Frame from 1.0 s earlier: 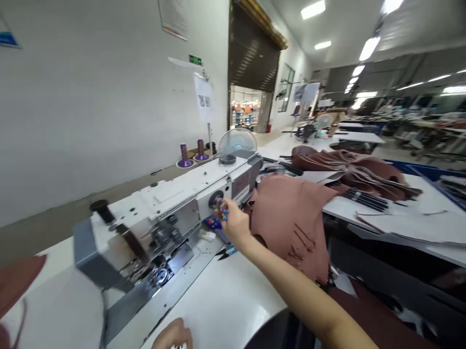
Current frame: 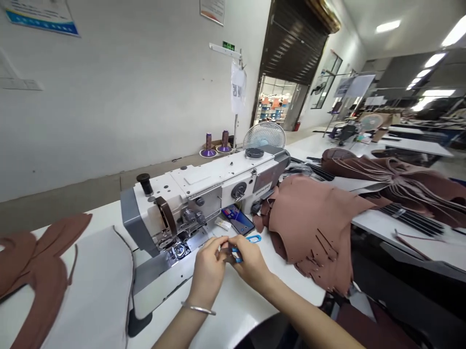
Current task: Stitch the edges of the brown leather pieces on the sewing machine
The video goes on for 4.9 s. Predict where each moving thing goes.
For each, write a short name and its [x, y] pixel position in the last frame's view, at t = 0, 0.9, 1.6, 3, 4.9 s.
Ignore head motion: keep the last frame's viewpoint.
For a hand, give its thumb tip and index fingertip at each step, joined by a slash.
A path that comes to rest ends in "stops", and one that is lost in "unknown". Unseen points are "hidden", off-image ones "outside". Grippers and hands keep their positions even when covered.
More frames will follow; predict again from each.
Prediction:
blue thread snips: [235, 253] [235, 253] [249, 258] stops
bobbin full of brown thread: [226, 248] [212, 260] [183, 266] hidden hidden
metal slide plate: [197, 239] [197, 239] [197, 239] [197, 248] [187, 248]
left hand: [225, 246]/[231, 238] [221, 256]/[217, 264] [187, 256]/[186, 264] [179, 275]/[181, 279] [164, 253]/[164, 254]
right hand: [227, 250]/[226, 245] [231, 255]/[229, 254] [192, 277]/[187, 268] [189, 254]/[185, 254] [227, 260]/[225, 261]

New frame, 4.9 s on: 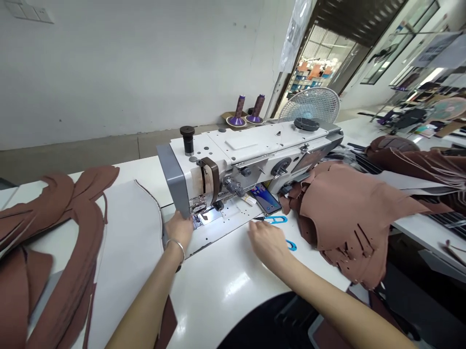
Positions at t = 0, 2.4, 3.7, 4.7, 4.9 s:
empty metal bobbin: hidden [320, 231] [286, 168] stops
right hand: [251, 233]/[249, 233] [322, 241]/[319, 233] [290, 173]/[281, 173] [287, 179]/[289, 184] [290, 172]/[286, 176]

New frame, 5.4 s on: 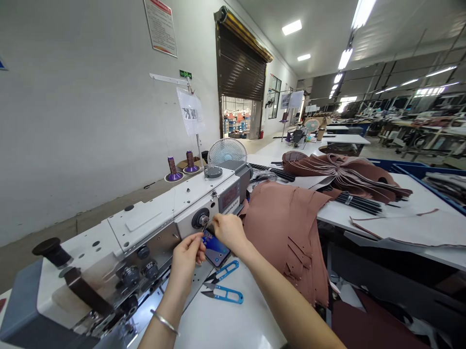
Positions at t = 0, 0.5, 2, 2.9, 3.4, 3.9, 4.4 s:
right hand: [215, 221]/[213, 225] [213, 218]/[211, 223] [209, 219]/[209, 224] [206, 223]/[207, 229] [202, 211]/[203, 213] [208, 172]/[206, 173] [227, 255]/[228, 253]

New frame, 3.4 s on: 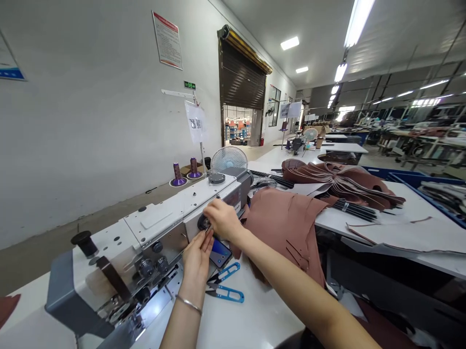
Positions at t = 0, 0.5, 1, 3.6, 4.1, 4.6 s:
right hand: [207, 212]/[208, 214] [214, 177]/[212, 178] [230, 254]/[231, 252] [240, 216]/[236, 209] [228, 244]/[220, 235] outside

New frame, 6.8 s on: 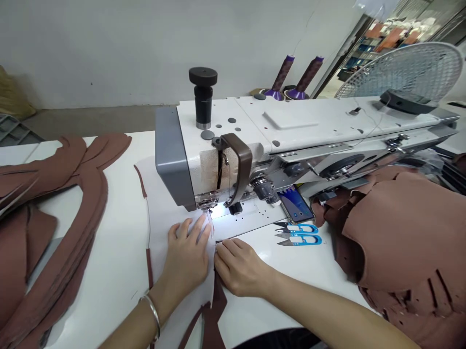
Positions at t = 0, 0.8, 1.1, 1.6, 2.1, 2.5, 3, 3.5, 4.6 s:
white-backed leather panel: [175, 242] [177, 241] [177, 240] [176, 237] [176, 235] [175, 230] [172, 226] [173, 225] [173, 221]
curved brown leather strip: [214, 315] [220, 309] [214, 313] [211, 315] [208, 314] [208, 312] [206, 306] [209, 302] [211, 292]
left hand: [201, 246]/[211, 225] [201, 244]/[210, 223] [197, 240]/[207, 227] [199, 235]/[207, 223] [201, 246]/[212, 231] [200, 249]/[213, 230] [195, 238]/[208, 226] [199, 232]/[205, 219] [201, 229]/[207, 218]
right hand: [222, 261]/[225, 268] [219, 262]/[216, 260] [217, 272]/[217, 271] [216, 269]/[218, 270] [215, 263]/[216, 263] [214, 264]/[207, 252] [212, 263]/[205, 249] [212, 257]/[205, 245] [214, 250]/[205, 239]

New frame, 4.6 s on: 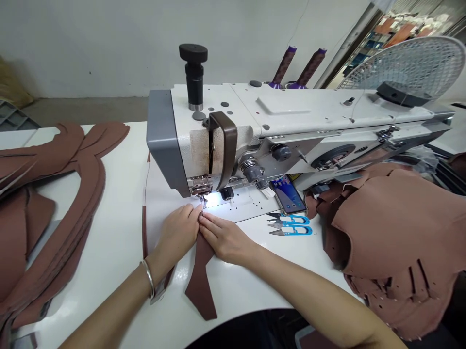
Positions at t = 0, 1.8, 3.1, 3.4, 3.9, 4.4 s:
white-backed leather panel: [167, 208] [169, 224] [176, 224] [165, 211] stops
curved brown leather strip: [201, 273] [195, 270] [195, 271] [199, 274] [203, 271] [203, 264]
left hand: [195, 217]/[201, 208] [182, 181]/[181, 189] [177, 197]/[181, 203] [193, 228]/[203, 214] [195, 224]/[203, 210] [195, 221]/[202, 208]
right hand: [206, 236]/[198, 226] [204, 233]/[204, 235] [203, 234]/[204, 236] [204, 234]/[201, 232] [208, 233]/[205, 233] [209, 228]/[208, 232]

